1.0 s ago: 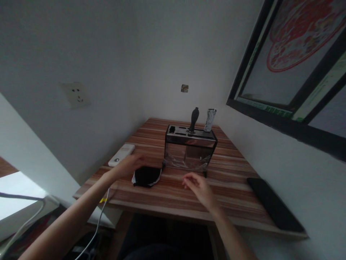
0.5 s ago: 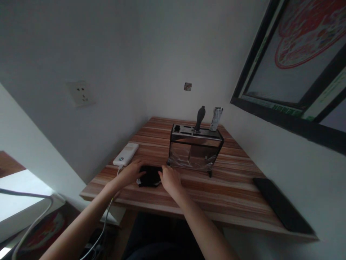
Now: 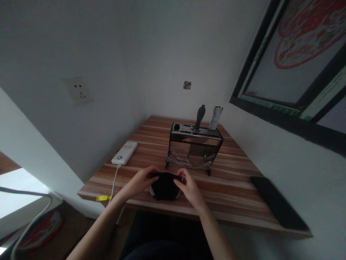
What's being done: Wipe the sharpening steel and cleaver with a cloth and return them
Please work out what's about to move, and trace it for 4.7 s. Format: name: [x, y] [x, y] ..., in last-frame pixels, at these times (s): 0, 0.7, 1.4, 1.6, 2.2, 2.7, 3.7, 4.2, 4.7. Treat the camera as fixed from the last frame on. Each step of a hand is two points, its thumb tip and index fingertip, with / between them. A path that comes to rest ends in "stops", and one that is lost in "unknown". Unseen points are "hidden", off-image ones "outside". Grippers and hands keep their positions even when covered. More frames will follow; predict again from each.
black and white cloth: [165, 186] [194, 187] [195, 190] [192, 190] stops
black-handled sharpening steel: [197, 128] [197, 128] [197, 128] [197, 128] [197, 130] [194, 130] [197, 119] [198, 107] [203, 102]
left hand: [157, 178]/[160, 175] [185, 181]/[189, 176] [187, 174]/[195, 176] [197, 149]/[204, 152] [202, 123]/[201, 127] [196, 124]/[194, 126] [201, 102]/[196, 105] [201, 82]/[196, 88] [210, 72]/[203, 80]
right hand: [175, 180]/[177, 177] [200, 179]/[198, 176] [201, 186]/[199, 177] stops

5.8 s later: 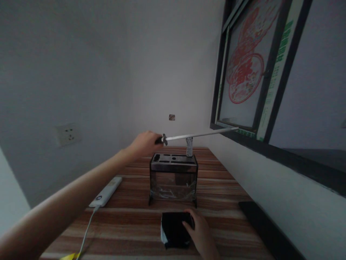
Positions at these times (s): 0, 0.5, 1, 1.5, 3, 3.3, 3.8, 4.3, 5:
black and white cloth: [176, 230] [178, 231] [180, 228] [186, 216] [168, 203] [171, 205] [168, 204] [170, 206] [174, 217]
black-handled sharpening steel: [181, 136] [169, 229] [167, 200] [173, 202] [175, 202] [177, 204] [177, 204] [178, 204] [181, 218]
left hand: [161, 142]/[159, 143] [175, 255]/outside [168, 224]/[163, 236] [169, 227]/[168, 236] [172, 228]/[173, 229] [172, 229]/[173, 233] [172, 230]/[173, 234] [172, 232]/[174, 233] [172, 243]/[174, 246]
right hand: [187, 221]/[184, 212] [185, 220]/[184, 211] [183, 218]/[187, 218] [193, 209]/[195, 209] [169, 214]/[171, 198] [169, 215]/[172, 200] [177, 214]/[171, 209] [170, 215]/[171, 208] [167, 224]/[172, 213]

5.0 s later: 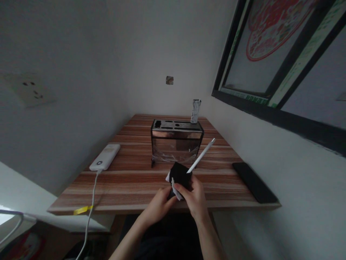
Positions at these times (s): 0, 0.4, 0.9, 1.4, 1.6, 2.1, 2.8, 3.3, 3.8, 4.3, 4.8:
black and white cloth: [180, 178] [183, 177] [187, 173] [209, 155] [215, 149] [194, 160] [180, 174] [183, 175] [191, 169] [210, 151] [216, 148]
left hand: [177, 196]/[178, 197] [178, 197]/[183, 194] [181, 195]/[184, 193] [182, 196]/[182, 196] [182, 196]/[182, 197] [180, 192]/[181, 193] [177, 192]/[179, 189] [177, 194]/[180, 188] [180, 193]/[181, 192] [181, 194]/[182, 195] [182, 194]/[183, 195]
right hand: [174, 184]/[177, 174] [179, 180]/[181, 175] [184, 174]/[185, 169] [206, 153]/[207, 151] [216, 145]/[213, 146] [193, 158]/[192, 160] [175, 179]/[179, 165] [177, 179]/[180, 169] [186, 169]/[188, 162] [206, 150]/[207, 147] [216, 145]/[215, 144]

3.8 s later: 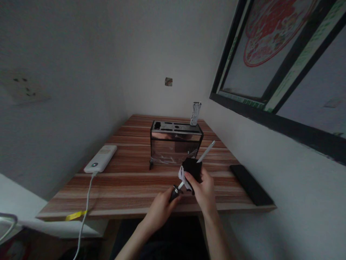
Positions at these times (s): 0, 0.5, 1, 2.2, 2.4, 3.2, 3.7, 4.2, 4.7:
black and white cloth: [190, 172] [210, 154] [216, 151] [181, 180] [182, 181] [199, 174] [224, 156] [202, 166] [181, 182]
black-handled sharpening steel: [184, 181] [187, 181] [188, 183] [183, 178] [184, 179] [187, 184] [191, 185] [187, 182] [183, 179]
right hand: [186, 172]/[188, 164] [206, 153]/[207, 149] [216, 148]/[214, 147] [183, 183]/[180, 178] [182, 184]/[181, 178] [196, 171]/[196, 165] [222, 153]/[221, 149] [200, 165]/[200, 160] [176, 186]/[179, 173]

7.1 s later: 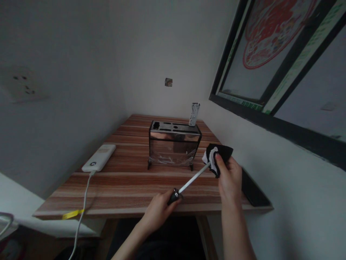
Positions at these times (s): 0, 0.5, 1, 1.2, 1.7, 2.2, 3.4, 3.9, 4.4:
black and white cloth: [217, 157] [183, 176] [180, 182] [181, 182] [191, 175] [220, 159] [180, 181] [181, 182] [195, 173]
black-handled sharpening steel: [186, 186] [180, 178] [181, 179] [182, 179] [183, 183] [187, 186] [181, 179] [182, 180] [184, 182]
left hand: [178, 200]/[177, 201] [176, 196]/[177, 195] [174, 198]/[177, 192] [174, 198]/[177, 195] [177, 197]/[178, 198] [178, 201]/[179, 201] [174, 198]/[178, 194] [174, 198]/[178, 193] [178, 198]/[177, 199]
right hand: [215, 155]/[215, 153] [178, 177]/[181, 169] [175, 184]/[179, 173] [176, 184]/[180, 174] [187, 174]/[189, 167] [218, 157]/[216, 154] [174, 183]/[178, 172] [176, 182]/[179, 173] [190, 171]/[192, 165]

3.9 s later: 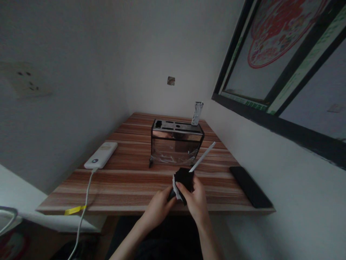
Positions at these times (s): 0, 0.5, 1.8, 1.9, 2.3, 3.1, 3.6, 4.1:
black and white cloth: [183, 182] [197, 173] [194, 169] [189, 173] [182, 181] [198, 171] [221, 156] [216, 159]
left hand: [176, 198]/[179, 192] [179, 197]/[179, 198] [178, 196]/[178, 198] [177, 195]/[177, 196] [175, 196]/[179, 191] [179, 196]/[179, 198] stops
right hand: [178, 182]/[181, 172] [193, 171]/[194, 165] [190, 168]/[191, 163] [184, 172]/[187, 165] [176, 183]/[180, 171] [193, 170]/[194, 164] [218, 153]/[219, 149] [213, 157]/[214, 153]

